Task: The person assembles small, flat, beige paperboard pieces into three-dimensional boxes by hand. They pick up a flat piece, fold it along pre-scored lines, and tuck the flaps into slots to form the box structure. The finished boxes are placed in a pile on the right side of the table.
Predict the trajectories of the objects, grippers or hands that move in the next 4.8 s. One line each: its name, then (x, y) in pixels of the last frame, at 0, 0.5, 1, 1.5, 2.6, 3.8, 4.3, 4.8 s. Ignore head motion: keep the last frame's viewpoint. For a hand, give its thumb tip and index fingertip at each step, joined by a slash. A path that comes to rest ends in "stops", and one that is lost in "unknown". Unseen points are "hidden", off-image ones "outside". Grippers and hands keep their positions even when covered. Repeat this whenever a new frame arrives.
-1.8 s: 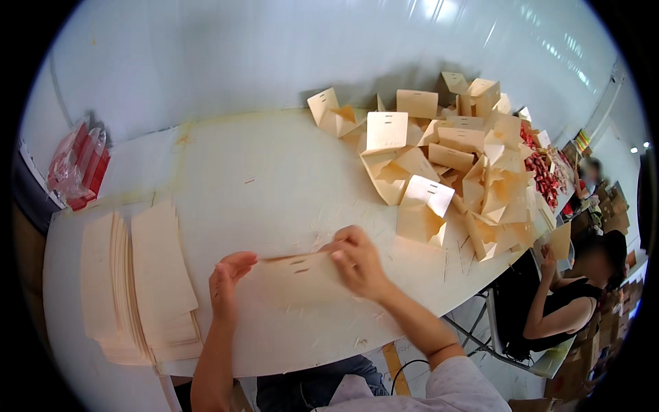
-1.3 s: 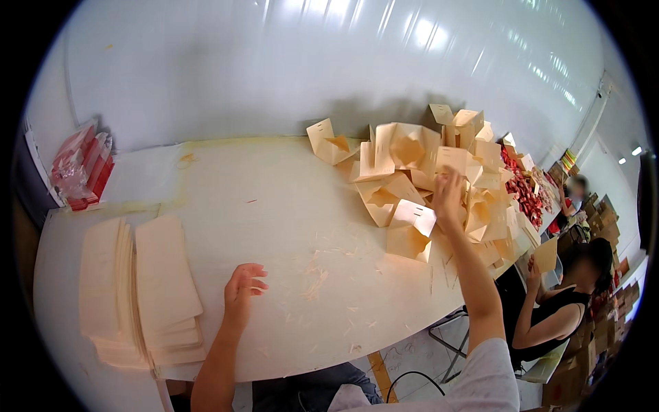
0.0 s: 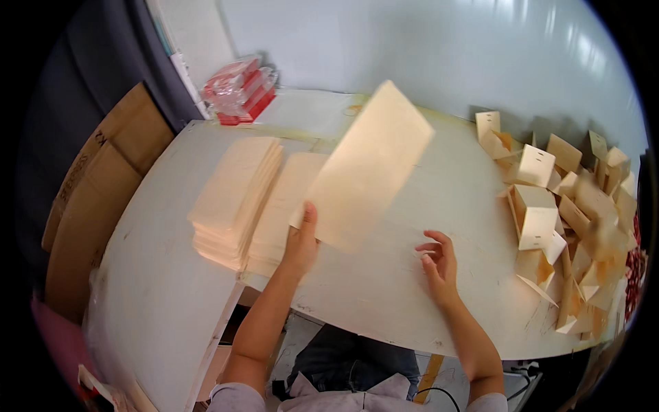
beige slotted paperboard box blank: (366, 168) (422, 223) (409, 261) (385, 297) (388, 288) (387, 291) (390, 204) (399, 211)
left hand: (308, 202)/(321, 196) (388, 235)/(394, 216) (398, 266)/(403, 250) (380, 292)/(398, 280) (375, 283)/(399, 270) (380, 282)/(400, 270) (376, 218)/(381, 218) (391, 234)/(395, 228)
right hand: (424, 255)/(431, 234) (442, 252)/(436, 244) (443, 257)/(450, 236) (443, 272)/(443, 239) (454, 262)/(448, 236) (466, 253)/(462, 235) (435, 260)/(439, 242) (446, 254)/(461, 230)

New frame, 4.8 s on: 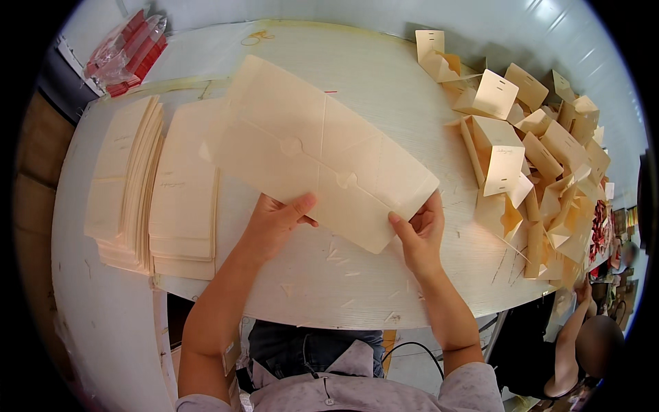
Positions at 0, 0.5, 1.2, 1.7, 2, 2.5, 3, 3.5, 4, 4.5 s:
beige slotted paperboard box blank: (319, 158) (322, 158) (325, 157) (313, 150) (317, 152) (311, 150) (312, 150) (312, 151) (302, 146) (311, 150)
left hand: (310, 195)/(316, 184) (315, 197)/(320, 188) (318, 201)/(322, 194) (307, 190)/(311, 182) (312, 197)/(315, 188) (307, 188)/(309, 180) (309, 192)/(311, 183) (308, 192)/(311, 182) (302, 184)/(303, 170) (312, 193)/(312, 182)
right hand: (393, 212)/(409, 177) (393, 212)/(413, 185) (398, 208)/(424, 175) (404, 205)/(426, 172) (404, 206)/(433, 172) (401, 204)/(431, 172) (400, 207)/(429, 171) (394, 207)/(405, 193) (402, 202)/(408, 203) (407, 198)/(410, 201)

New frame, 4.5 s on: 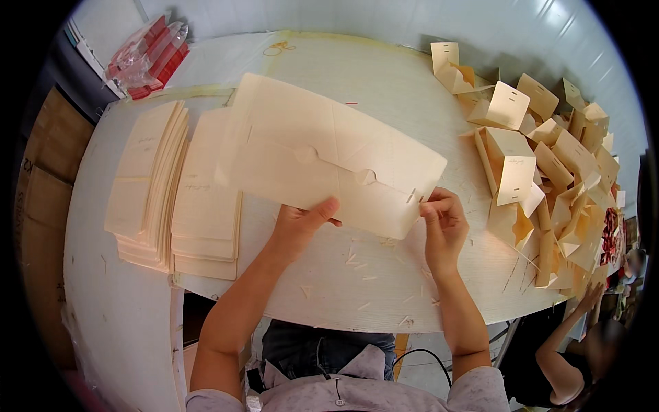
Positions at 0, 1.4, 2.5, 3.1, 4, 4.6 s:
beige slotted paperboard box blank: (334, 159) (363, 220) (355, 228) (359, 242) (359, 234) (363, 238)
left hand: (334, 199)/(334, 189) (362, 255)/(370, 228) (348, 210)/(326, 174) (344, 216)/(344, 203) (343, 214)/(343, 200) (342, 234)/(344, 191)
right hand: (423, 206)/(426, 209) (382, 235)/(416, 188) (370, 241)/(383, 206) (385, 238)/(385, 206) (380, 240)/(386, 204) (395, 229)/(390, 202)

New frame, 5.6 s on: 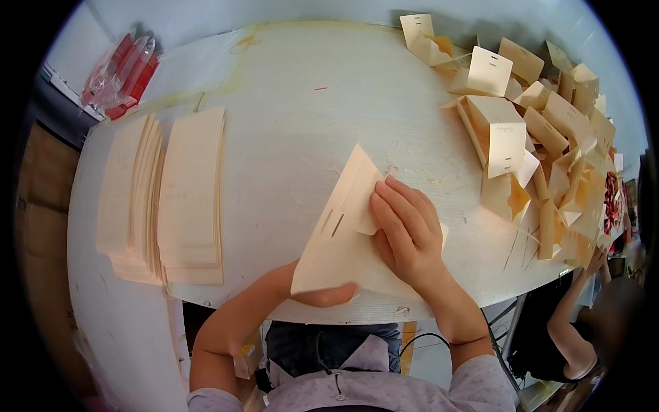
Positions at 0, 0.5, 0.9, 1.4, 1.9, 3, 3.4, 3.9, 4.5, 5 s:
beige slotted paperboard box blank: (362, 237) (348, 268) (344, 272) (337, 277) (341, 279) (337, 264) (332, 270) (347, 271) (345, 272) (344, 227)
left hand: (351, 292)/(370, 260) (287, 236)/(346, 231) (337, 233)/(340, 237) (304, 233)/(341, 243) (325, 227)/(343, 239) (277, 213)/(351, 187) (329, 234)/(359, 196) (330, 216)/(369, 204) (328, 234)/(363, 231) (294, 201)/(334, 190)
right hand: (384, 218)/(379, 197) (345, 254)/(339, 242) (344, 256)/(335, 248) (340, 260)/(330, 256) (339, 269)/(325, 267) (362, 231)/(373, 211) (347, 246)/(352, 221) (352, 242)/(347, 221) (356, 256)/(348, 243) (354, 227)/(393, 169)

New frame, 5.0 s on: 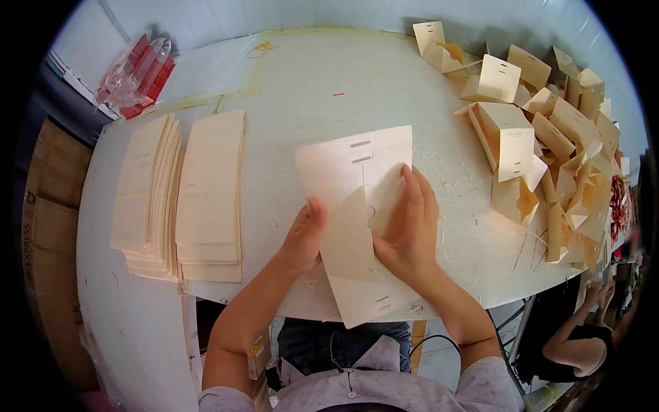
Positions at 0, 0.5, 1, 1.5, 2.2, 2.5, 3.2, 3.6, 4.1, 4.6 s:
beige slotted paperboard box blank: (362, 227) (368, 226) (370, 229) (366, 254) (356, 261) (355, 262) (339, 250) (330, 237) (343, 256) (349, 266)
left hand: (315, 200)/(352, 191) (326, 226)/(360, 215) (336, 225)/(357, 207) (345, 268)/(362, 204) (312, 262)/(360, 187) (307, 270)/(359, 192) (271, 290)/(324, 169) (248, 273)/(298, 150) (319, 222)/(358, 187) (340, 216)/(366, 187)
right hand: (371, 227)/(410, 171) (366, 226)/(412, 165) (375, 219)/(404, 169) (378, 234)/(375, 211) (368, 249)/(363, 218) (369, 252)/(362, 213) (359, 256)/(365, 206) (371, 245)/(369, 202) (377, 231)/(379, 199) (365, 235)/(361, 212)

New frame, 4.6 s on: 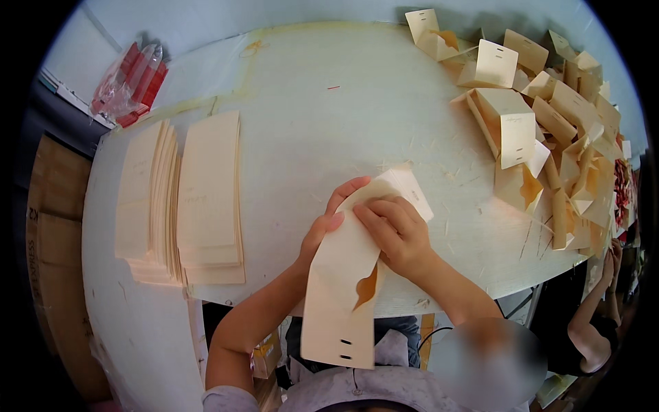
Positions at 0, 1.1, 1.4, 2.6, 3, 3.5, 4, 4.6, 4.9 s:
beige slotted paperboard box blank: (352, 263) (340, 246) (325, 245) (362, 235) (358, 230) (316, 214) (338, 209) (352, 246) (360, 233)
left hand: (340, 211)/(366, 180) (315, 201)/(333, 184) (308, 201)/(324, 183) (321, 223)/(344, 181) (330, 239)/(334, 171) (245, 224)/(269, 145) (312, 237)/(280, 158) (325, 266)/(302, 185) (337, 256)/(314, 181)
right hand: (368, 229)/(362, 207) (374, 229)/(375, 214) (361, 248)/(364, 221) (335, 290)/(335, 243) (342, 290)/(334, 265) (396, 259)/(427, 225) (339, 272)/(399, 185) (375, 271)/(446, 192) (443, 268)/(466, 140)

